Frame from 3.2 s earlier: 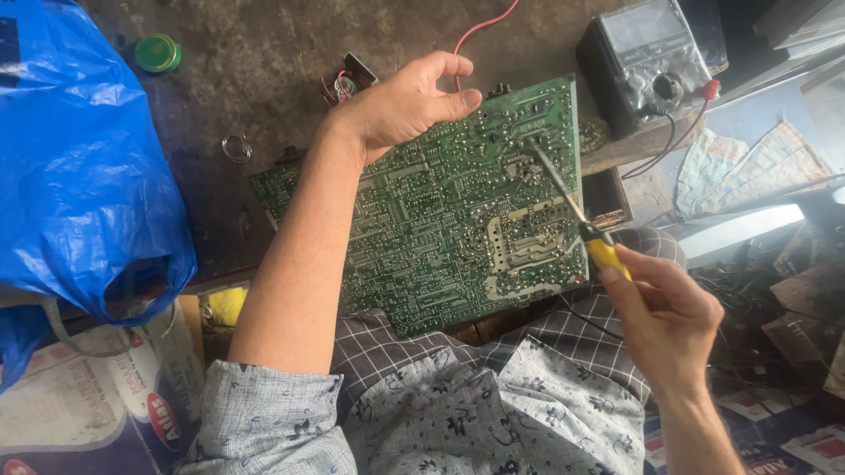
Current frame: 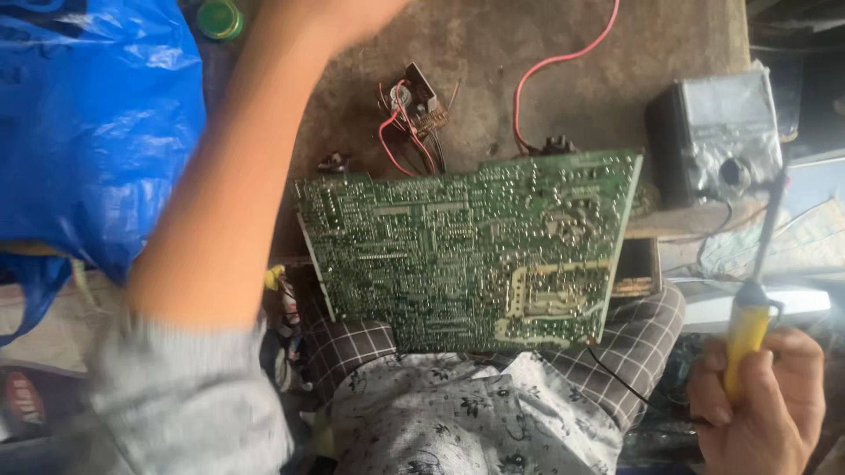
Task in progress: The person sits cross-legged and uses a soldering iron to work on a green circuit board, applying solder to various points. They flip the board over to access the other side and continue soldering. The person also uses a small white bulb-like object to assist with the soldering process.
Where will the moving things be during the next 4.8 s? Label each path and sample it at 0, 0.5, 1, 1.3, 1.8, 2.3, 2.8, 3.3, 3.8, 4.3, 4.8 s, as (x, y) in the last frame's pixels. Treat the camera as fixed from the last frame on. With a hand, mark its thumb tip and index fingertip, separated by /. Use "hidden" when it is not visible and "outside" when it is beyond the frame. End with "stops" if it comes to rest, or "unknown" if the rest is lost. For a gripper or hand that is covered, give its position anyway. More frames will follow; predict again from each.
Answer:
yellow-handled soldering iron: (750, 314) (714, 380) (699, 417) (615, 419) (588, 418) (573, 392) (577, 400) (591, 411) (589, 410) (576, 377) (571, 364)
small white bulb-like solder holder: hidden (423, 283) (433, 262) (424, 259) (410, 234) (408, 209) (449, 234) (459, 228) (465, 227) (471, 221) (471, 216)
right hand: (761, 358)/(763, 353) (741, 457)/(739, 422) outside/(697, 448) (631, 459)/(659, 436) (595, 442)/(623, 431) (571, 419)/(585, 408) (576, 428)/(591, 420) (585, 435)/(602, 431) (587, 433)/(600, 428) (573, 403)/(594, 387) (571, 389)/(587, 373)

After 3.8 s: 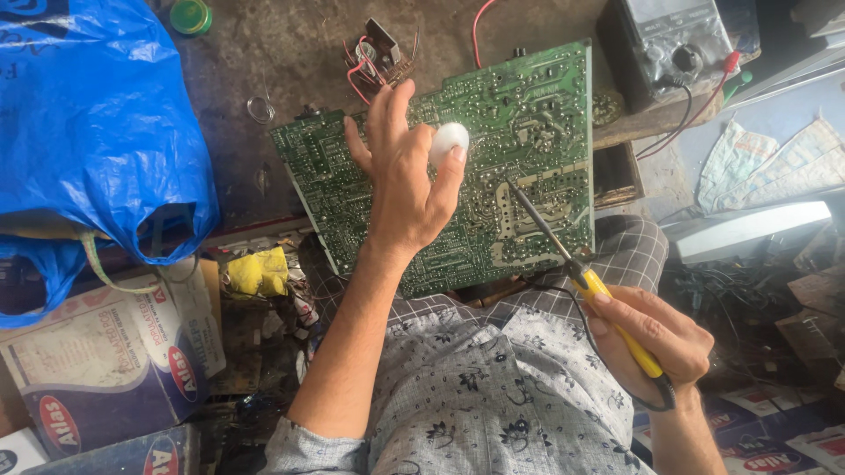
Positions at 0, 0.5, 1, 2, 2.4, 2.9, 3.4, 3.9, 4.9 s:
yellow-handled soldering iron: (590, 282) (573, 256) (565, 241) (563, 215) (584, 197) (574, 195) (573, 197) (572, 199) (599, 237)
small white bulb-like solder holder: (449, 142) (453, 137) (453, 132) (459, 131) (461, 130) (460, 137) (460, 140) (462, 141) (439, 164)
left hand: (459, 150)/(446, 150) (464, 143)/(451, 146) (464, 138)/(450, 140) (471, 137)/(456, 145) (474, 139)/(458, 147) (472, 146)/(456, 141) (471, 149)/(455, 148) (471, 151)/(456, 151) (440, 183)/(431, 168)
right hand: (592, 306)/(602, 291) (575, 281)/(590, 259) (569, 265)/(580, 243) (573, 241)/(580, 218) (601, 214)/(607, 198) (592, 228)/(591, 195) (591, 226)/(592, 194) (586, 224)/(591, 192) (620, 260)/(619, 237)

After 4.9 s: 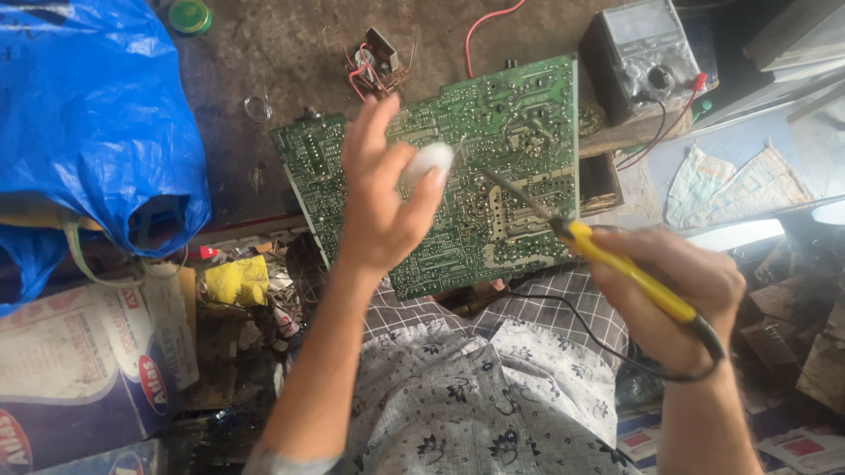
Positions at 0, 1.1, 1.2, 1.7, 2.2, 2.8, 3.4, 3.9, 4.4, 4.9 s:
yellow-handled soldering iron: (578, 235) (585, 249) (576, 247) (553, 227) (547, 223) (537, 226) (523, 229) stops
small white bulb-like solder holder: (428, 165) (440, 147) (440, 146) (442, 143) (443, 144) (441, 145) (431, 146) stops
left hand: (429, 183)/(420, 169) (451, 156)/(436, 152) (450, 157)/(433, 153) (453, 151)/(437, 146) (454, 152)/(437, 148) (451, 154)/(436, 142) (452, 151)/(426, 135) (447, 148)/(424, 137) stops
right hand: (598, 256)/(597, 234) (595, 270)/(612, 249) (586, 269)/(600, 249) (561, 247)/(573, 228) (559, 240)/(569, 225) (545, 245)/(558, 231) (531, 249)/(543, 234) (533, 248)/(545, 233) stops

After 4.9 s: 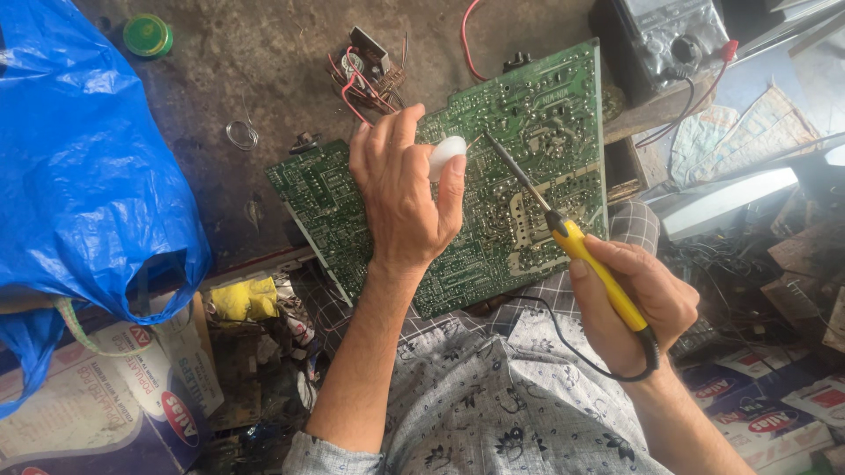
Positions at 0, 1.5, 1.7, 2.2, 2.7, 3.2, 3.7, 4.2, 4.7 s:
yellow-handled soldering iron: (568, 236) (577, 220) (579, 213) (682, 209) (653, 214) (576, 217) (566, 219) (560, 219) (554, 222)
small white bulb-like solder holder: (448, 156) (451, 156) (449, 153) (435, 132) (435, 130) (441, 132) stops
left hand: (462, 158)/(437, 150) (463, 160)/(441, 150) (462, 156)/(439, 151) (449, 136)/(416, 101) (450, 132)/(414, 96) (456, 133)/(414, 95) (458, 134)/(418, 95) (458, 135)/(425, 99) (458, 136)/(424, 102)
right hand: (580, 256)/(591, 236) (589, 236)/(593, 219) (593, 228)/(598, 210) (719, 263)/(720, 231) (632, 244)/(665, 213) (581, 235)/(579, 217) (571, 233)/(564, 229) (572, 229)/(554, 231) (572, 231)/(548, 232)

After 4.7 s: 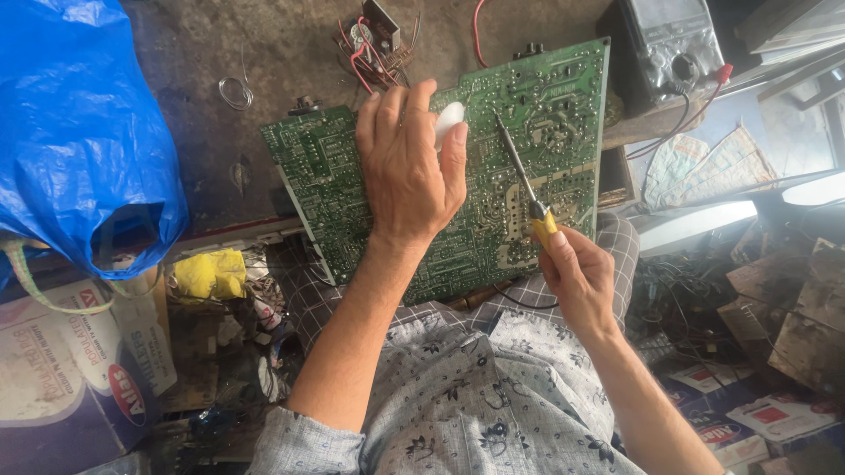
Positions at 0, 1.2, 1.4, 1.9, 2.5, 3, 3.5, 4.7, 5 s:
yellow-handled soldering iron: (543, 226) (710, 187) (631, 236) (571, 239) (563, 232) (556, 237) (577, 225) (569, 230) (567, 229)
small white bulb-like solder holder: (449, 121) (458, 147) (459, 145) (456, 143) (455, 141) (453, 143) (453, 140) (459, 134) (458, 131)
left hand: (462, 125)/(432, 86) (470, 148)/(452, 148) (474, 148)/(452, 147) (471, 143)/(450, 143) (471, 142)/(450, 138) (467, 145)/(447, 144) (465, 140)/(444, 136) (473, 138)/(449, 119) (471, 136)/(450, 112)
right hand: (560, 235)/(535, 236) (720, 250)/(734, 212) (660, 267)/(644, 241) (582, 265)/(598, 247) (573, 256)/(587, 238) (563, 262)/(576, 243) (602, 251)/(609, 237) (580, 254)/(590, 243) (579, 252)/(589, 241)

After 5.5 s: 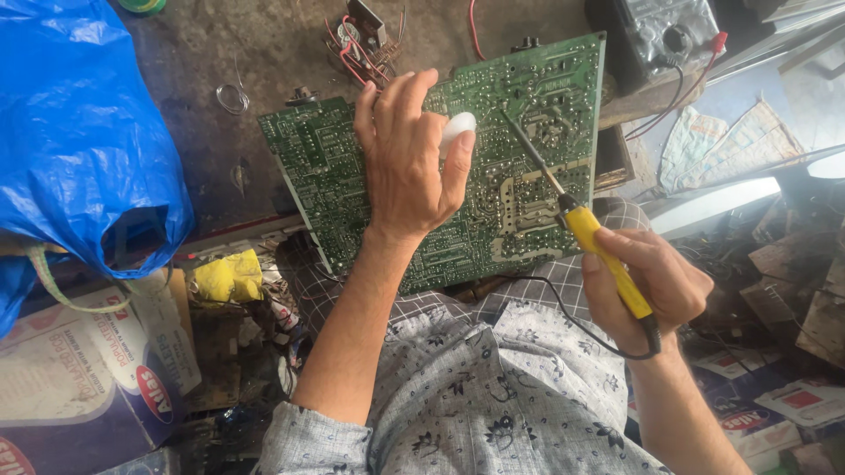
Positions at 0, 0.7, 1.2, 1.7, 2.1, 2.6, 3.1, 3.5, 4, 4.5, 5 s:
yellow-handled soldering iron: (580, 220) (570, 211) (576, 208) (569, 214) (567, 216) (569, 212) (563, 204) (600, 212) outside (568, 264) hidden
small white bulb-like solder holder: (458, 132) (457, 131) (456, 129) (460, 128) (460, 129) (459, 129) (451, 122) (447, 114) (333, 64) (204, 6) (204, 6)
left hand: (469, 129)/(447, 126) (469, 128)/(449, 124) (470, 128)/(448, 123) (471, 129)/(449, 124) (472, 130)/(449, 124) (472, 130)/(452, 124) (467, 127)/(445, 119) (463, 117)/(446, 106) unknown
right hand: (594, 245)/(605, 230) (584, 228)/(594, 215) (591, 227)/(600, 211) (582, 239)/(593, 221) (581, 241)/(592, 222) (580, 238)/(593, 219) (578, 238)/(587, 213) (629, 240)/(638, 223) outside (551, 263)/(560, 252) (475, 216)/(474, 204)

